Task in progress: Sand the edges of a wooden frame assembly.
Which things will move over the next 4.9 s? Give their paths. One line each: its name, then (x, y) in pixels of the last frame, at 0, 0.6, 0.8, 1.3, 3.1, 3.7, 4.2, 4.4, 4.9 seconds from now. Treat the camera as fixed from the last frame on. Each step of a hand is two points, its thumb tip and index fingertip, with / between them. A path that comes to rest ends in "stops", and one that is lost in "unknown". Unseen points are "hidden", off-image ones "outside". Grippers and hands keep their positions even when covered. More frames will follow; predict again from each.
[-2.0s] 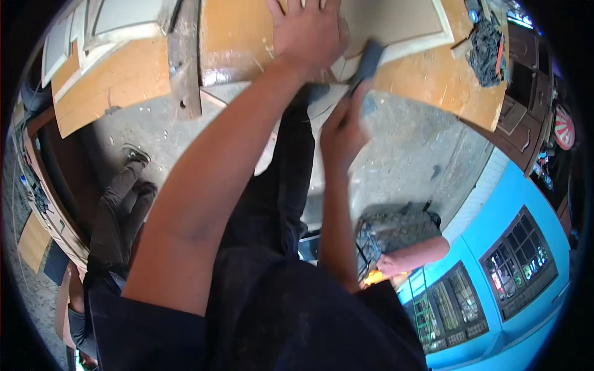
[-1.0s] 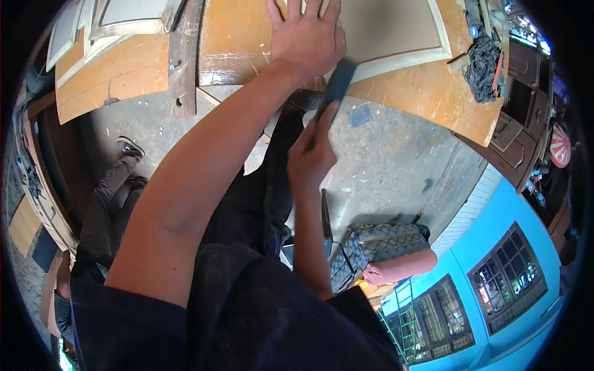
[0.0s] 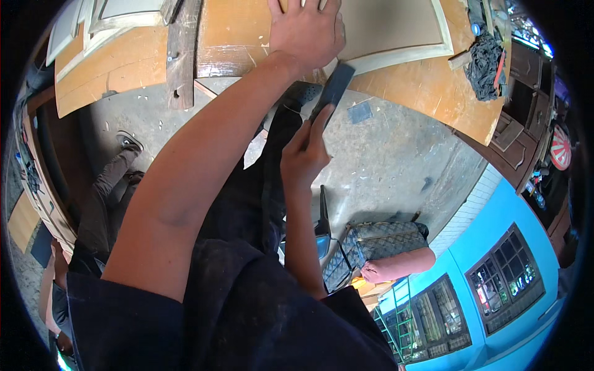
light wooden frame with brown panel: (376, 20) (381, 26) (383, 25) (377, 21) (376, 28) (367, 15) (374, 9) outside hidden
dark sanding stick: (330, 96) (342, 80) (374, 57) (323, 89) (400, 52) (459, 80) (448, 11) (503, 41) hidden
left hand: (338, 16)/outside (342, 18)/outside (342, 12)/outside (338, 16)/outside (337, 17)/outside (283, 47)/(272, 43) (310, 22)/(296, 14) outside unknown
right hand: (308, 119)/(334, 100) (316, 105)/(346, 87) (347, 78)/(377, 64) (300, 115)/(324, 96) (381, 72)/(408, 62) (435, 83)/(439, 93) (431, 20)/(438, 26) (482, 41)/(484, 46) (533, 76)/(533, 80)

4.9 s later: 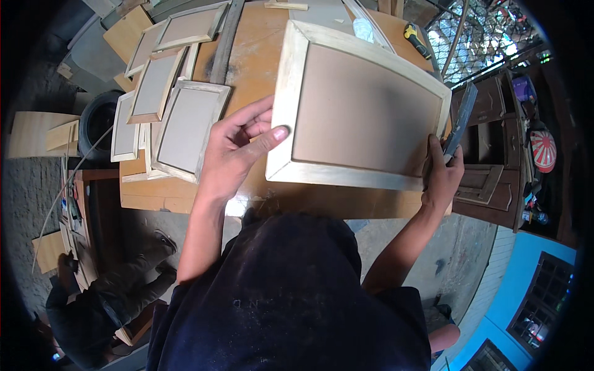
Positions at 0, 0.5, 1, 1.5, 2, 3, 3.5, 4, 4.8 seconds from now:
light wooden frame with brown panel: (364, 111) (363, 100) (344, 95) (342, 95) (325, 60) (304, 95) (322, 94) (327, 94) (317, 103)
dark sanding stick: (461, 121) (452, 146) (427, 153) (423, 158) (422, 137) (461, 173) (418, 110) (421, 120) (388, 129)
left hand: (283, 129)/(278, 95) (282, 134)/(274, 107) (271, 115)/(260, 95) (280, 113)/(264, 91) (325, 141)/(301, 104) (254, 109)/(266, 107) (270, 159)/(275, 110) (266, 163)/(266, 97) (256, 149)/(257, 115)
right hand: (433, 136)/(438, 138) (418, 148)/(423, 152) (395, 151)/(406, 149) (393, 153)/(401, 149) (384, 134)/(393, 129) (438, 165)/(435, 159) (390, 130)/(388, 124) (378, 132)/(388, 130) (357, 141)/(367, 141)

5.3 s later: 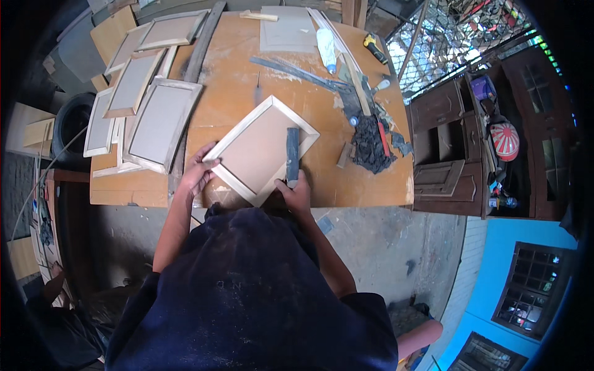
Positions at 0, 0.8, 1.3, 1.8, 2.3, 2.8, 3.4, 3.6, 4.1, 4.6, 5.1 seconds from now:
light wooden frame with brown panel: (261, 149) (261, 162) (264, 167) (266, 169) (266, 169) (265, 169) hidden hidden hidden (265, 169) (265, 171)
dark sanding stick: (292, 156) (309, 191) (298, 197) (281, 203) (299, 202) (280, 200) (288, 202) (289, 202) (304, 212) (325, 217) (325, 211)
left hand: (218, 161)/(216, 144) (270, 193)/(267, 174) (267, 180)/(267, 163) (266, 173)/(266, 153) stops
right hand: (276, 180)/(288, 178) (296, 209)/(304, 208) (289, 213)/(299, 213) (277, 220)/(287, 201) (284, 219)/(299, 203) (274, 217)/(284, 199) (284, 213)/(290, 197) (290, 210)/(292, 195) (297, 215)/(311, 201) (316, 220)/(332, 208) (315, 222)/(331, 212)

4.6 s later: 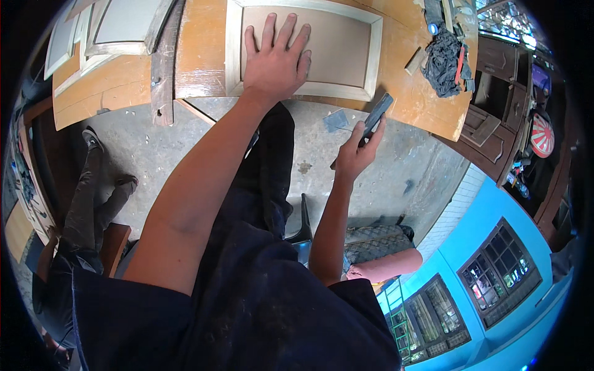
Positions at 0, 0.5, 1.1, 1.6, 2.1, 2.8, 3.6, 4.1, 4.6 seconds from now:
dark sanding stick: (369, 124) (372, 117) (369, 102) (355, 109) (360, 104) (361, 104) (367, 100) (355, 105) (357, 101)
right hand: (359, 125)/(379, 116) (357, 128)/(377, 120) (349, 119)/(368, 108) (334, 124)/(356, 112) (338, 119)/(358, 109) (339, 119)/(361, 108) (339, 118)/(364, 108) (332, 118)/(353, 107) (330, 118)/(352, 105)

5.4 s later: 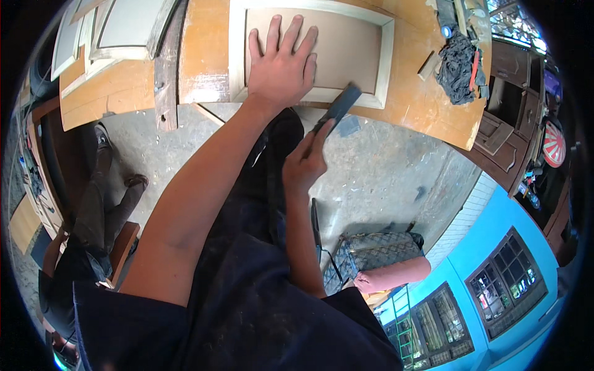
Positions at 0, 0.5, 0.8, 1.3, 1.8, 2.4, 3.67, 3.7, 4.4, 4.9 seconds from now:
dark sanding stick: (336, 111) (393, 108) (392, 132) (366, 105) (370, 101) (379, 109) (378, 103) (376, 103) (295, 106) (346, 99)
right hand: (321, 130)/(345, 117) (366, 120)/(387, 114) (365, 140)/(386, 135) (352, 124)/(374, 111) (356, 110)/(373, 111) (370, 122)/(388, 107) (369, 116)/(383, 100) (366, 115)/(381, 99) (303, 126)/(312, 101) (324, 121)/(334, 100)

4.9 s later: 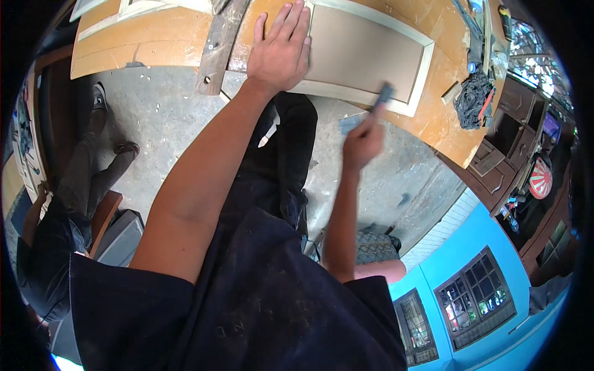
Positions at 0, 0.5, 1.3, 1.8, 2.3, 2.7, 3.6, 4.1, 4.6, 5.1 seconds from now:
dark sanding stick: (379, 104) (360, 102) (359, 101) (318, 100) (400, 113) (407, 114) (335, 95) (349, 98) (408, 120) (345, 97)
right hand: (354, 118)/(368, 102) (345, 118)/(365, 101) (347, 118)/(362, 102) (317, 121)/(332, 98) (380, 125)/(393, 113) (386, 125)/(403, 114) (330, 119)/(348, 101) (340, 119)/(354, 100) (388, 124)/(392, 115) (341, 117)/(357, 99)

